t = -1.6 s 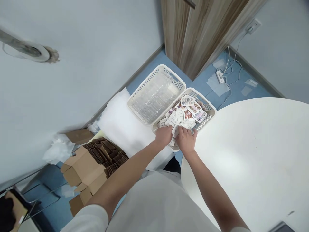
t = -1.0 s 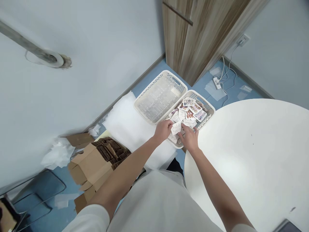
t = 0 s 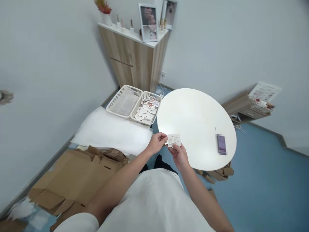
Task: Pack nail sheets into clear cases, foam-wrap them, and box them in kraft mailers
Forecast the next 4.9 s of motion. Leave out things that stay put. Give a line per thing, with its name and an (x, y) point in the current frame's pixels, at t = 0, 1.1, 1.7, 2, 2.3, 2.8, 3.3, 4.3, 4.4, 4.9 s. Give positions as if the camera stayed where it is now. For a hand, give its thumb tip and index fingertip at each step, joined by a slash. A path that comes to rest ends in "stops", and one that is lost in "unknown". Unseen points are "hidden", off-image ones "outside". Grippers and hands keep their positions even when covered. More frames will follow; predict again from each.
white card of brown press-on nails: (174, 140) (212, 144) (214, 144) (212, 143) (211, 145) (210, 145) (198, 143) (166, 127) stops
left hand: (168, 138)/(168, 139) (214, 143)/(211, 145) (214, 143)/(210, 141) (212, 146)/(208, 141) (211, 149)/(207, 140) (207, 150)/(207, 138) (197, 149)/(195, 138) (164, 131)/(163, 124) stops
right hand: (174, 144)/(174, 141) (216, 152)/(216, 146) (223, 148)/(218, 145) (221, 147)/(216, 144) (220, 148)/(217, 140) (217, 149)/(213, 141) (202, 147)/(201, 139) (168, 130)/(169, 123) stops

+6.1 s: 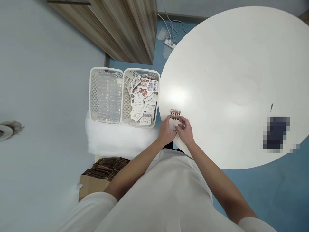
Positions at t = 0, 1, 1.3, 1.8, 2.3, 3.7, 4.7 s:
clear hinged plastic case: hidden hidden hidden hidden hidden (114, 95) (101, 102)
left hand: (175, 130)/(171, 116) (178, 140)/(176, 129) (185, 153)/(184, 142) (181, 174)/(174, 158) (156, 186)/(150, 169) (120, 107)/(114, 98) (104, 107)/(96, 99)
right hand: (178, 127)/(180, 117) (190, 147)/(191, 136) (201, 160)/(199, 148) (200, 167)/(195, 156) (175, 171)/(172, 159) (120, 92)/(114, 85) (104, 100)/(103, 95)

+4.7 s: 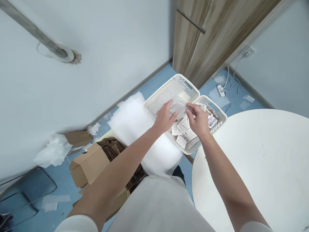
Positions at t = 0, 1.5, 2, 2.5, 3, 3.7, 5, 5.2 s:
clear hinged plastic case: (179, 108) outside outside outside outside outside outside outside
left hand: (178, 113)/(175, 101) outside outside outside outside outside outside outside
right hand: (188, 111)/(186, 105) outside outside outside outside outside outside outside

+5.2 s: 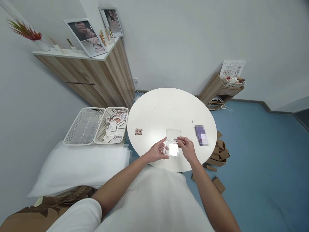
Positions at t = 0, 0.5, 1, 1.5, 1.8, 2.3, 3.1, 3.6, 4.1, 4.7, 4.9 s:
clear hinged plastic case: (172, 144) (171, 142) (172, 144) (175, 143) (175, 140) (174, 137) stops
left hand: (169, 159)/(166, 138) (166, 149)/(166, 147) (167, 151)/(167, 148) (170, 147)/(169, 145) (170, 146)/(169, 142) (170, 145)/(169, 140) (166, 147)/(166, 142) unknown
right hand: (179, 141)/(177, 139) (177, 140)/(175, 138) (177, 154)/(178, 148) (179, 153)/(179, 145) (178, 151)/(179, 143) (177, 148)/(178, 140) (177, 150)/(181, 140) (163, 155)/(166, 147) (150, 150)/(152, 144) (143, 138)/(144, 129) (143, 139)/(143, 130)

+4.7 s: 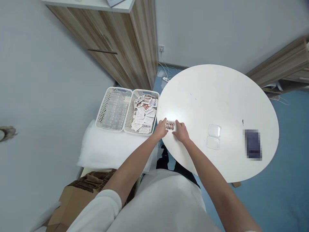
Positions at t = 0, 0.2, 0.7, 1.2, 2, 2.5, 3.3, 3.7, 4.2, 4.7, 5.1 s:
white card of brown press-on nails: (170, 126) (169, 126) (170, 127) (170, 128) (209, 151) (214, 148) (212, 142) (212, 142) (215, 147) (221, 159) (225, 173)
clear hinged plastic case: (213, 137) (213, 137) (213, 137) (213, 137) (213, 137) (213, 137) (213, 137) (214, 137) (216, 141) (222, 153) (226, 166)
left hand: (167, 131)/(166, 119) (167, 131)/(167, 120) (167, 131)/(167, 121) (167, 131)/(168, 122) (202, 156)/(204, 143) (210, 155)/(210, 142) (206, 147)/(208, 136) (207, 148)/(208, 135) (209, 148)/(205, 141) (215, 155)/(209, 152) (217, 168)/(212, 161)
right hand: (174, 132)/(176, 121) (174, 132)/(174, 122) (174, 132)/(174, 122) (174, 133)/(175, 123) (211, 158)/(215, 145) (216, 156)/(217, 143) (214, 149)/(215, 138) (215, 149)/(215, 137) (223, 155)/(221, 141) (231, 168)/(229, 152) (237, 183)/(236, 165)

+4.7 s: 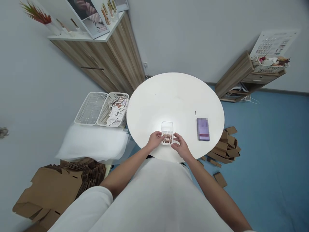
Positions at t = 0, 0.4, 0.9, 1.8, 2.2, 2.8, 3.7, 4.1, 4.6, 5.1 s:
white card of brown press-on nails: (167, 139) (163, 145) (158, 152) (155, 150) (154, 151) (157, 153) (167, 148) (163, 145) (145, 131) (134, 115)
clear hinged plastic case: (167, 133) (163, 139) (158, 146) (154, 151) (153, 151) (155, 154) (166, 148) (162, 144) (143, 129) (133, 113)
left hand: (165, 137)/(163, 136) (158, 142)/(159, 140) (151, 149)/(154, 144) (147, 147)/(151, 144) (147, 147)/(151, 145) (150, 159)/(153, 161) (163, 155)/(161, 160) (159, 152)/(158, 143) (142, 136)/(141, 130) (133, 118)/(131, 115)
right hand: (173, 145)/(175, 133) (170, 151)/(173, 140) (166, 145)/(166, 140) (163, 150)/(164, 144) (161, 156)/(163, 149) (160, 159)/(165, 151) (172, 153)/(174, 145) (168, 148)/(171, 142) (148, 135)/(152, 129) (135, 120)/(140, 114)

